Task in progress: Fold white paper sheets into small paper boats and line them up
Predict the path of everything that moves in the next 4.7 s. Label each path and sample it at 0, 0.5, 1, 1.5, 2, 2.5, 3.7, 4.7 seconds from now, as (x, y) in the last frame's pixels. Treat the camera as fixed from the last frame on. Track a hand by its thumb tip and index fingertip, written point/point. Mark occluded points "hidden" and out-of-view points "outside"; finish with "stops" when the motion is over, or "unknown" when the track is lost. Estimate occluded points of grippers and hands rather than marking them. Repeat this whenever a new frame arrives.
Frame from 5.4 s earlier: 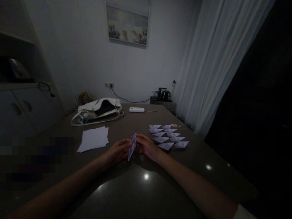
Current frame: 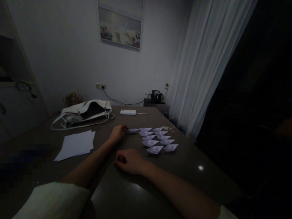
left hand: (125, 131)/(128, 130) (123, 132)/(128, 128) (95, 149)/(99, 145) (71, 157)/(77, 147) (69, 157)/(75, 150) (88, 151)/(86, 149) (89, 149)/(91, 148) (88, 151)/(88, 147)

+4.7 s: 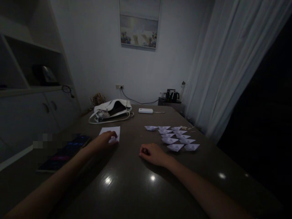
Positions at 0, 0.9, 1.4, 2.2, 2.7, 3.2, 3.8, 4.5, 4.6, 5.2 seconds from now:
white paper sheet: (109, 135) (140, 150) (138, 148) (140, 152) stops
left hand: (118, 141)/(117, 138) (144, 167)/(149, 162) (133, 144)/(132, 137) (127, 150)/(134, 148) (137, 161)/(138, 153) (135, 160)/(138, 156) (136, 161)/(140, 155) (136, 158)/(138, 157) (136, 155)/(138, 157) (135, 155)/(140, 154)
right hand: (141, 155)/(141, 155) (145, 151)/(139, 141) (147, 142)/(140, 137) (152, 146)/(144, 148) (151, 146)/(146, 150) (145, 148)/(142, 147) (145, 149)/(142, 147) (145, 149)/(142, 148) (144, 149)/(142, 148) (144, 149)/(140, 145)

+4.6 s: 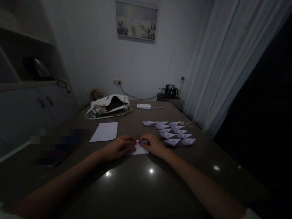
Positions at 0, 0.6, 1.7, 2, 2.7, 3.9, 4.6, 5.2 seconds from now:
white paper sheet: (138, 147) (138, 148) (138, 147) (138, 148) (135, 147) (137, 147) (134, 149) (137, 159)
left hand: (133, 149)/(135, 151) (132, 149)/(137, 148) (132, 148)/(137, 148) (138, 148)/(142, 143) (134, 153)/(127, 144) (131, 151)/(131, 141) (131, 153)/(127, 144) (134, 145)/(134, 146)
right hand: (142, 144)/(139, 143) (141, 144)/(138, 139) (148, 139)/(147, 141) (142, 143)/(143, 143) (140, 145)/(143, 143) (146, 144)/(145, 144) (142, 145)/(142, 143) (138, 146)/(136, 146)

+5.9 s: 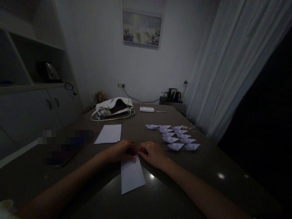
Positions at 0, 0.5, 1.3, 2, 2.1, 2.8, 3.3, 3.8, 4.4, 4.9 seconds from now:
right hand: (140, 153)/(140, 152) (138, 157)/(141, 154) (144, 175)/(147, 171) (147, 177)/(148, 177) (147, 181)/(148, 180) (142, 165)/(141, 165) (141, 160)/(140, 160) (139, 154)/(138, 154) (141, 160)/(142, 158) (140, 156)/(140, 155)

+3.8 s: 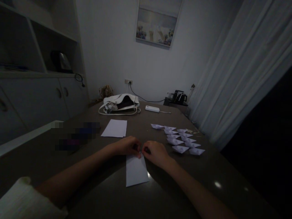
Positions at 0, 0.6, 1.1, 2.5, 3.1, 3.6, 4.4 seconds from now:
white paper sheet: (136, 167) (136, 167) (136, 168) (143, 156) (139, 149) (144, 147) (146, 147)
left hand: (141, 158)/(138, 154) (141, 158)/(137, 154) (141, 158)/(138, 154) (140, 147)/(138, 146) (142, 135)/(140, 133) (145, 139)/(146, 138) (146, 144)/(147, 138)
right hand: (144, 151)/(143, 151) (145, 158)/(146, 155) (145, 153)/(144, 152) (145, 155)/(146, 149) (148, 148)/(143, 145) (149, 142)/(150, 144) (150, 139)/(150, 140)

